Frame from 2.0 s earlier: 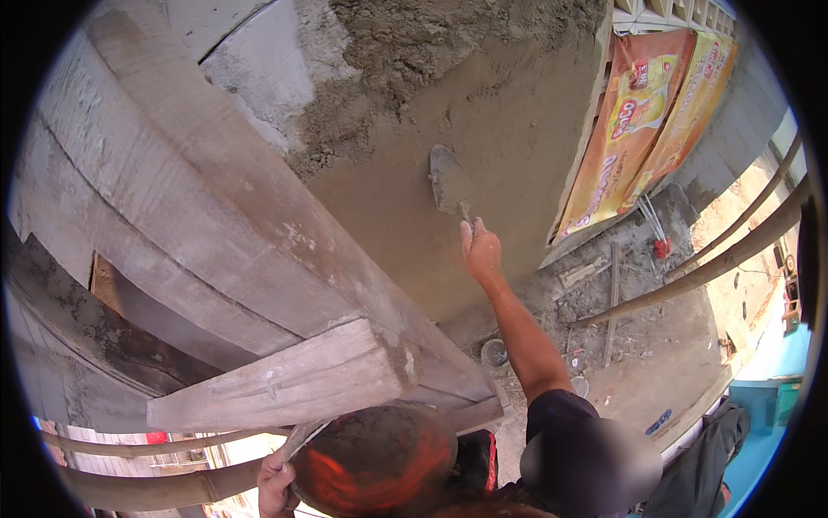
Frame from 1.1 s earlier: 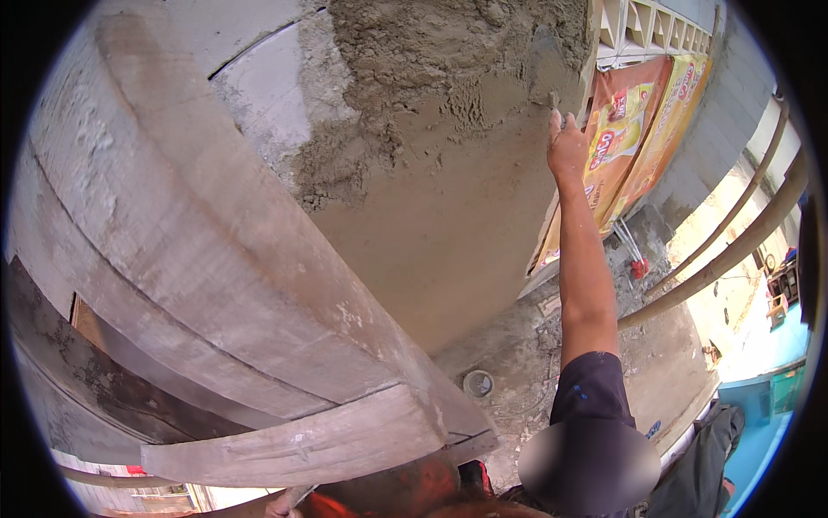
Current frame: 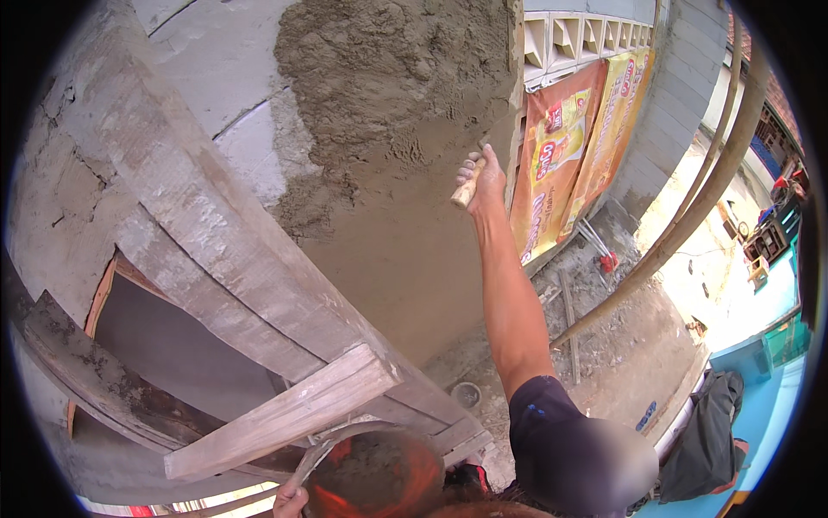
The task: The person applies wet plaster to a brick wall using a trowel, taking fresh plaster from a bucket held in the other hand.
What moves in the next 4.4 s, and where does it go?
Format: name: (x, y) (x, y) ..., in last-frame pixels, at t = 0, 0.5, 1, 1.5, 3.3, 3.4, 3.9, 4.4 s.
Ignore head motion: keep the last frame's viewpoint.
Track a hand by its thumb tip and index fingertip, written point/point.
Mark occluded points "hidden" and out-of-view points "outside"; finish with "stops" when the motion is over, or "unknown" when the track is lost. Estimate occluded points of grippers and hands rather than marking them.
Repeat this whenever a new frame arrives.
metal trowel with wooden handle: (494, 136) outside (505, 281) (429, 454) (593, 375) (686, 279) outside (499, 40)
right hand: (482, 141)/(470, 154) (484, 2)/(474, 15) (514, 311)/(505, 318) (501, 490)/(507, 471) (580, 454)/(576, 448) (631, 326)/(631, 316) (423, 37)/(446, 44) (494, 64)/(483, 80)

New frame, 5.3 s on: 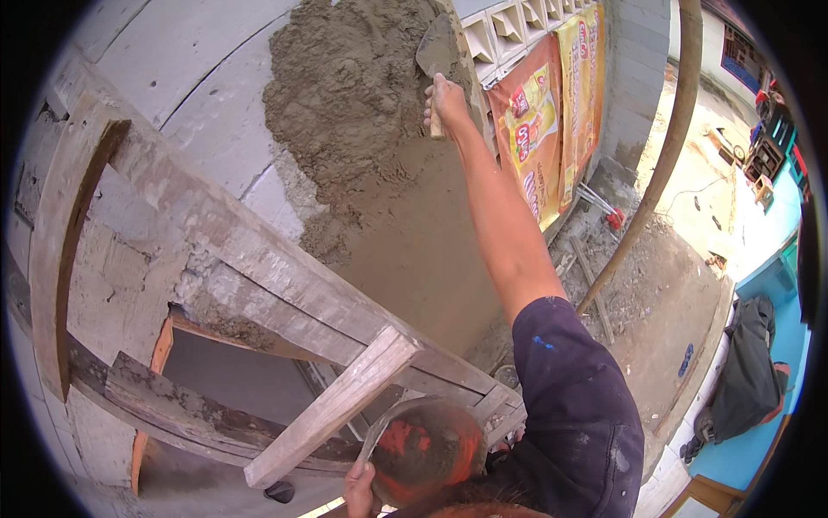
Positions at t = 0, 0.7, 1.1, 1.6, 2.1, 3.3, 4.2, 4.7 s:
metal trowel with wooden handle: (436, 57) (417, 9) (528, 255) (440, 417) (451, 434) (462, 454) (657, 182) (385, 132)
left hand: (372, 461)/(376, 446) (373, 459)/(378, 443) (382, 458)/(385, 440) (387, 449)/(389, 430) (382, 454)/(384, 431) (387, 453)/(388, 430) (381, 454)/(383, 435) (380, 453)/(383, 435)
right hand: (442, 73)/(430, 91) (417, 14)/(399, 28) (563, 305)/(548, 319) (485, 452)/(484, 436) (489, 449)/(482, 434) (506, 482)/(507, 477) (607, 220)/(605, 210) (382, 196)/(398, 190)

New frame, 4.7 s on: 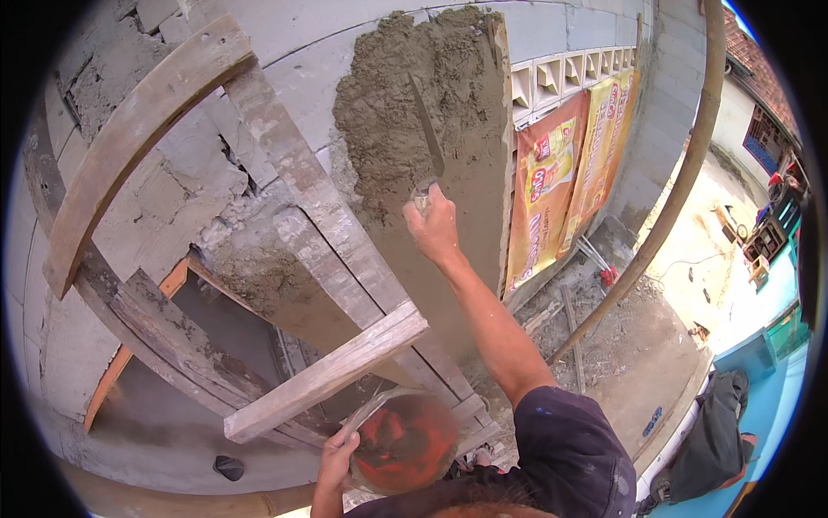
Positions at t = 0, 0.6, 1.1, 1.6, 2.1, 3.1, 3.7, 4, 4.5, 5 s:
metal trowel with wooden handle: (432, 145) (502, 102) (500, 113) (421, 106) (464, 82) (481, 179) (446, 113) (416, 151) (498, 125) (468, 272)
left hand: (357, 434)/(362, 419) (360, 431)/(363, 415) (361, 428)/(366, 413) (352, 427)/(358, 413) (354, 433)/(362, 418) (351, 429)/(357, 415) (353, 430)/(360, 415) (346, 431)/(350, 417) (348, 437)/(352, 422) (340, 423)/(348, 413)
right hand: (416, 199)/(430, 197) (502, 138)/(515, 135) (494, 123)/(486, 140) (419, 138)/(419, 154) (471, 112)/(486, 120) (480, 192)/(477, 205) (445, 136)/(441, 157) (433, 177)/(443, 186) (488, 152)/(495, 162) (478, 290)/(486, 299)

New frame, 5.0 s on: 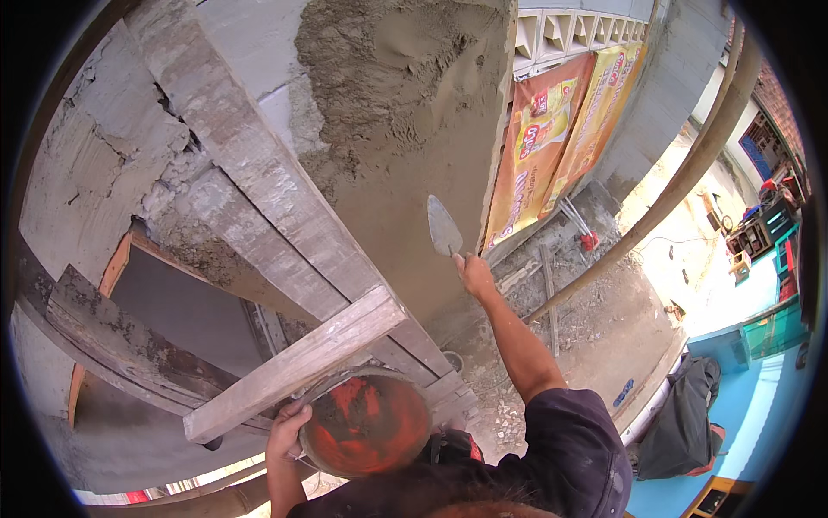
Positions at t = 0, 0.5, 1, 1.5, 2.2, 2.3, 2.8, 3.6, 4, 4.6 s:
metal trowel with wooden handle: (446, 233) (480, 364) (461, 394) (396, 430) (380, 410) (381, 430) (386, 442) (530, 343) (654, 264) (510, 131)
left hand: (307, 409)/(316, 395) (327, 417)/(335, 397) (335, 417)/(341, 393) (335, 418)/(341, 394) (329, 420)/(334, 397) (329, 424)/(332, 399) (354, 429)/(357, 405) (342, 421)/(346, 395) (339, 423)/(345, 400) (346, 428)/(349, 402)
right hand: (457, 254)/(465, 264) (521, 424)/(522, 418) (517, 470)/(503, 445) (440, 435)/(422, 415) (427, 436)/(418, 421) (430, 433)/(424, 417) (416, 471)/(421, 467) (539, 416)/(533, 409) (600, 222)/(606, 227) (492, 161)/(488, 164)

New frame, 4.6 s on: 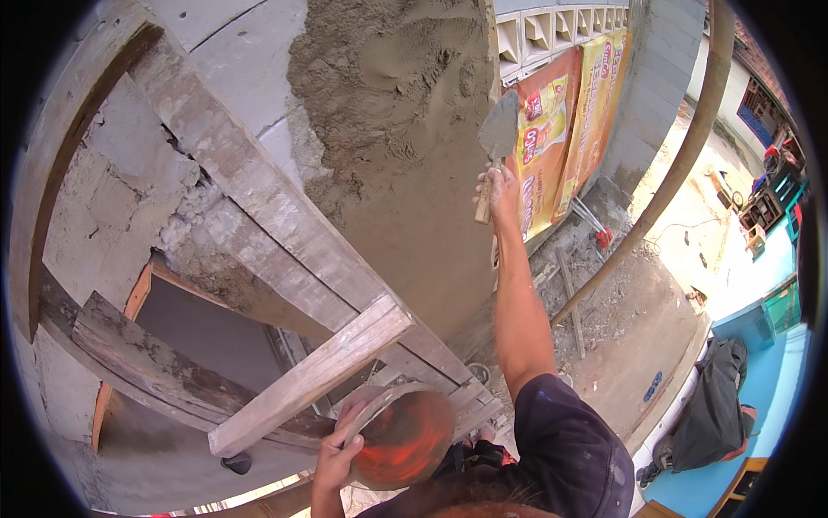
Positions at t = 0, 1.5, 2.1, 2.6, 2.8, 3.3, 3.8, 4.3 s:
metal trowel with wooden handle: (498, 135) (428, 167) (537, 339) (470, 426) (446, 392) (439, 459) (430, 454) (549, 346)
orange plaster bucket: (397, 435) (392, 431) (404, 436) (390, 439) (396, 440) (414, 435) (415, 433) (410, 429)
left hand: (365, 438)/(367, 413) (357, 431)/(365, 412) (383, 451)/(395, 424) (360, 428)/(366, 403) (372, 431)/(373, 406) (397, 432)/(397, 407) (396, 432)/(396, 407) (374, 422)/(377, 398)
right hand: (485, 166)/(482, 170) (429, 191)/(428, 209) (533, 387)/(533, 384) (516, 461)/(512, 437) (486, 431)/(476, 411) (479, 456)/(476, 443) (471, 473)/(464, 468) (588, 422)/(562, 400)

